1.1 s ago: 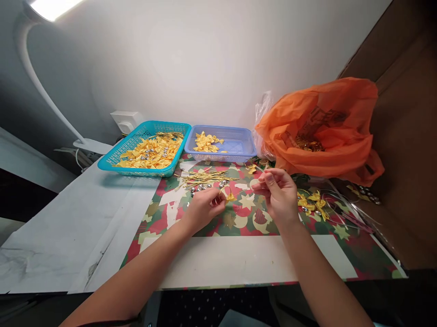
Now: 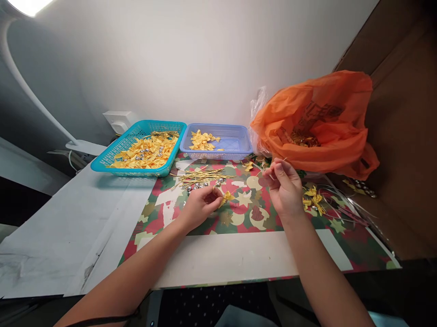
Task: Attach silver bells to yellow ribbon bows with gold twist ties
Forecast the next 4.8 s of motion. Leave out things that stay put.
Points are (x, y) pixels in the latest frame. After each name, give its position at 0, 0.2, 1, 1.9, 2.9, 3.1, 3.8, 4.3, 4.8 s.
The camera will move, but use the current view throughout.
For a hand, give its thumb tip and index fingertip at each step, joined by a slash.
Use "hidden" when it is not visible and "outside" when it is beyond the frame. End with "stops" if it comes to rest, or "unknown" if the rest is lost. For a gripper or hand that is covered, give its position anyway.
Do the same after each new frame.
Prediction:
thin gold tie: (279, 163) (274, 167) (268, 171) (259, 175) (234, 190) (239, 192) (240, 191) (233, 189) (228, 194)
left hand: (222, 198)/(223, 201) (223, 197)/(224, 198) (221, 203)/(220, 199) (225, 204)/(223, 196) (224, 195)/(219, 189) (225, 196)/(219, 189) (227, 194)/(225, 193) stops
right hand: (276, 165)/(276, 161) (277, 164)/(274, 164) (274, 168)/(271, 169) (255, 178)/(256, 190) (230, 192)/(248, 193) (232, 192)/(250, 192) (232, 191)/(249, 193) (230, 194)/(246, 198) (230, 192)/(240, 194)

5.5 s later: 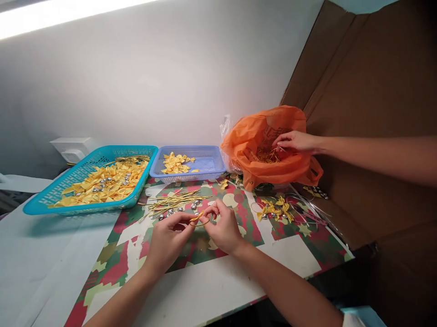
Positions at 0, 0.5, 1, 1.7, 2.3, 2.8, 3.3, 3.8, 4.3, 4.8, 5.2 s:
yellow ribbon bow with silver bell: (197, 217) (197, 213) (195, 211) (198, 227) (188, 231) (191, 230) (193, 229) (193, 232) (189, 231) (188, 235) (186, 243)
thin gold tie: (203, 219) hidden hidden (215, 213) (205, 207) hidden hidden hidden hidden (195, 216) (198, 219)
left hand: (199, 219)/(200, 220) (196, 215)/(194, 216) (194, 213)/(188, 216) (197, 223)/(195, 223) (187, 207)/(190, 223) (206, 224)/(210, 228) (192, 214)/(195, 223) (193, 217)/(198, 220) (185, 218)/(192, 221) (187, 223)/(191, 230) (191, 228)/(189, 238)
right hand: (203, 217)/(212, 218) (204, 215)/(211, 212) (241, 195)/(245, 205) (229, 203)/(223, 208) (210, 208)/(207, 208) (198, 219)/(196, 217) (200, 219)/(191, 217) (201, 219)/(193, 221) (198, 221)/(189, 210) (199, 217)/(195, 208) (193, 229)/(194, 218)

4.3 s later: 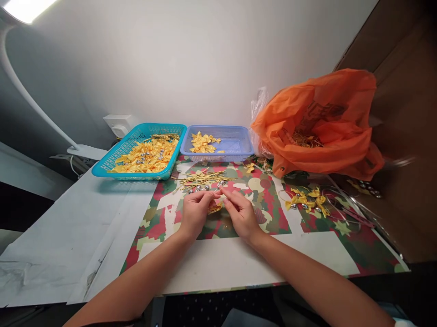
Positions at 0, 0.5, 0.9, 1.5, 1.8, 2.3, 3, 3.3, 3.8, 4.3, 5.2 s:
yellow ribbon bow with silver bell: (215, 207) (215, 211) (213, 217) (224, 216) (225, 218) (226, 218) (222, 218) (223, 218) (222, 216) (222, 216) (225, 217)
thin gold tie: hidden (222, 194) (224, 197) (227, 202) (226, 205) (230, 209) (229, 208) (229, 204) (229, 204) (232, 200) (233, 197)
left hand: (213, 195)/(218, 199) (214, 200)/(218, 207) (218, 204)/(216, 214) (222, 211)/(229, 210) (223, 209)/(229, 203) (223, 220)/(222, 225) (229, 211)/(226, 213) (225, 211)/(224, 211) (217, 217)/(216, 220) (217, 221)/(221, 221) (223, 214)/(222, 215)
right hand: (225, 199)/(215, 188) (225, 196)/(222, 187) (220, 206)/(221, 196) (226, 202)/(229, 205) (226, 210)/(229, 213) (230, 207)/(234, 209) (229, 204)/(233, 206) (232, 199)/(237, 203) (235, 196)/(239, 199) (237, 192)/(241, 195) (239, 188)/(242, 190)

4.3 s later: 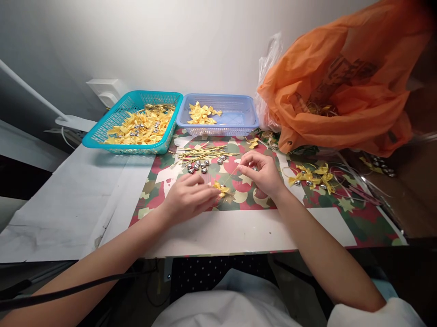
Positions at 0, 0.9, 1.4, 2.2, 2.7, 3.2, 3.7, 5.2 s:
left hand: (216, 194)/(220, 195) (222, 188)/(221, 190) (223, 188)/(220, 190) (223, 188)/(221, 190) (219, 188)/(219, 187) stops
right hand: (237, 166)/(241, 170) (240, 162)/(243, 164) (247, 159)/(249, 163) (224, 186)/(224, 185) (225, 185)/(226, 189) (227, 183)/(229, 187) (230, 181)/(233, 185) (223, 178)/(223, 183)

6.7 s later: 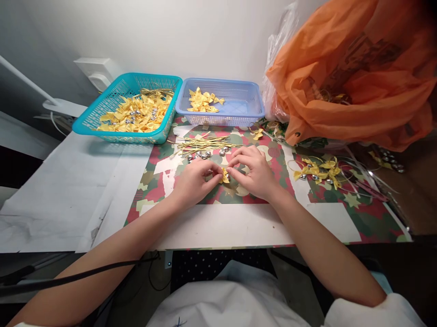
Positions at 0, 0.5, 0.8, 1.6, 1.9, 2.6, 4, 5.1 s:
thin gold tie: hidden hidden (228, 163) hidden hidden (221, 168) (222, 166) (220, 162)
left hand: (221, 173)/(221, 178) (226, 170)/(223, 172) (224, 166)/(223, 171) (221, 164)/(222, 168) (219, 165)/(221, 169) (216, 161)/(216, 168) (220, 162)/(217, 168) (213, 156)/(210, 162)
right hand: (228, 167)/(229, 173) (225, 165)/(226, 170) (230, 160)/(229, 163) (222, 169)/(218, 174) (220, 169)/(218, 174) (221, 170)/(222, 176) (224, 171)/(224, 176) (227, 172)/(227, 177)

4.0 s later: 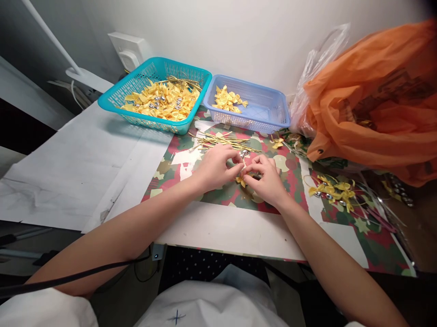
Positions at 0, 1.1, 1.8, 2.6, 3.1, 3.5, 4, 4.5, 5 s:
thin gold tie: (242, 169) (241, 164) (245, 162) (248, 163) (246, 163) (245, 162) (246, 163) (247, 152) (302, 127)
small metal snips: hidden hidden hidden hidden (252, 173) (249, 172) (249, 171) (318, 179) (396, 219)
left hand: (242, 164)/(238, 170) (236, 157)/(233, 163) (244, 158)/(238, 163) (251, 161)/(243, 165) (250, 159)/(243, 165) (249, 158)/(242, 164) (249, 158)/(242, 164) (248, 152)/(243, 157) (302, 130)/(289, 135)

